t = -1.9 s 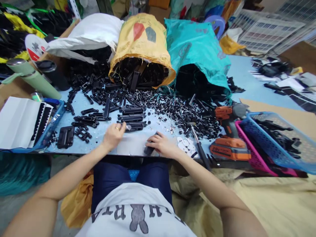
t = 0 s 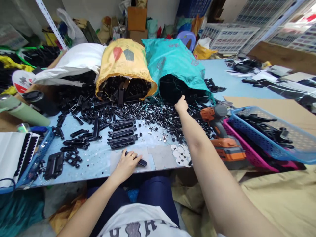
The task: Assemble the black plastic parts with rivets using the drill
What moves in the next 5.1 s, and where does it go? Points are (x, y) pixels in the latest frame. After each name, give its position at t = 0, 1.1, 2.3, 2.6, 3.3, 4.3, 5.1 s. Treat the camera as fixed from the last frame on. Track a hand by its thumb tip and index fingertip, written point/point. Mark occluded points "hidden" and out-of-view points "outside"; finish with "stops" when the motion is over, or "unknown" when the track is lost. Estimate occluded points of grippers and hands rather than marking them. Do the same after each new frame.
black plastic hinged arm assembly: (137, 161) (139, 152) (139, 157) (139, 157) (129, 159) (138, 177) (128, 166)
left hand: (134, 162)/(142, 157) (138, 148)/(137, 147) (145, 137)/(148, 136) (137, 137)/(136, 136) (117, 158)/(117, 155) (134, 171)/(130, 171) (133, 179)/(132, 166)
right hand: (175, 103)/(183, 96) (152, 156)/(150, 151) (155, 134)/(154, 132) (154, 137)/(151, 135) (140, 151)/(140, 153) (151, 177)/(157, 169) (139, 141)/(139, 136)

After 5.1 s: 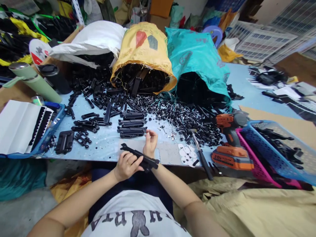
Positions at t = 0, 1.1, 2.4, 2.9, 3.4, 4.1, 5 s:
black plastic hinged arm assembly: (140, 157) (132, 140) stops
long black plastic channel piece: (108, 113) (126, 114) hidden (150, 149) (153, 149) (154, 150) (152, 151)
short black plastic link: hidden (92, 130) (143, 143) (144, 143) (143, 145) (140, 147) hidden
left hand: (143, 169)/(144, 158) (93, 125)/(92, 121) (144, 146)/(146, 137) (143, 146)/(146, 137) (145, 146)/(147, 140) (137, 141)/(141, 142) (144, 147)/(144, 149)
right hand: (151, 134)/(151, 130) (126, 108)/(122, 113) unknown

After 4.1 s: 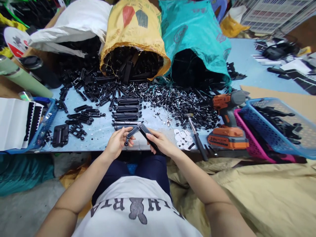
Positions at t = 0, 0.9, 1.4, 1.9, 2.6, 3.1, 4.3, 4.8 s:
long black plastic channel piece: (147, 135) (144, 136) (142, 136) (141, 135) (150, 135) (153, 137) stops
short black plastic link: (132, 133) hidden hidden hidden (134, 131) (138, 139) (142, 137) (142, 137)
left hand: (127, 127)/(133, 128) (136, 133)/(137, 135) unknown
right hand: (146, 135)/(141, 127) (144, 140)/(141, 131) (141, 138)/(139, 130) (141, 136)/(140, 128) (148, 134)/(143, 128) (152, 139)/(152, 132) (148, 139)/(147, 132) (148, 139)/(147, 132)

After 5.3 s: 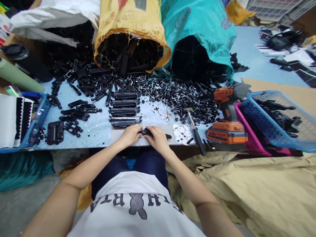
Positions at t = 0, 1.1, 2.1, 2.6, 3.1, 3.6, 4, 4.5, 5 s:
left hand: (141, 134)/(143, 131) (142, 135)/(143, 131) (136, 137)/(135, 134) (135, 137)/(135, 134) (134, 137)/(135, 135) (134, 137)/(133, 136) (134, 137)/(133, 136) (134, 137)/(133, 135) (132, 142)/(135, 138)
right hand: (146, 135)/(146, 128) (143, 133)/(144, 129) (141, 131)/(143, 134) stops

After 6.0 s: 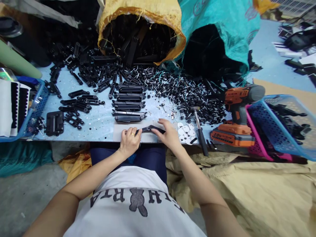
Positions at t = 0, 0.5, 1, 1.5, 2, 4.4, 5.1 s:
long black plastic channel piece: (157, 130) (158, 131) (159, 125) (160, 126) (161, 126) (154, 136) (158, 134)
left hand: (140, 136)/(142, 130) (146, 131)/(150, 128) (144, 133)/(147, 125) (146, 137)/(148, 126) (146, 137)/(148, 126) (147, 131)/(147, 127) (153, 131)/(157, 120)
right hand: (153, 129)/(156, 123) (157, 134)/(158, 130) (149, 135)/(147, 132) (149, 136)/(150, 136) (150, 135)/(151, 135) (151, 139)/(149, 129) (154, 141)/(159, 125)

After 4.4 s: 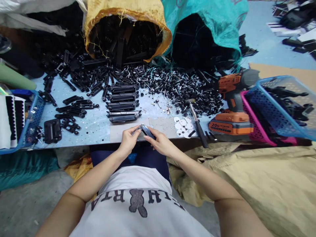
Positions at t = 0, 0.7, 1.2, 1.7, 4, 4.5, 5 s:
long black plastic channel piece: (148, 133) (149, 131) (153, 127) (153, 128) (135, 132) stops
short black plastic link: (136, 130) hidden hidden (137, 121) (124, 134) (125, 136) hidden
left hand: (141, 129)/(142, 125) (144, 128)/(147, 117) (144, 122)/(149, 113) (143, 120)/(145, 114) (132, 135)/(133, 138) (135, 138)/(135, 144) (138, 141)/(137, 141)
right hand: (146, 137)/(144, 127) (148, 138)/(151, 122) (152, 133)/(149, 119) (152, 130)/(148, 118) unknown

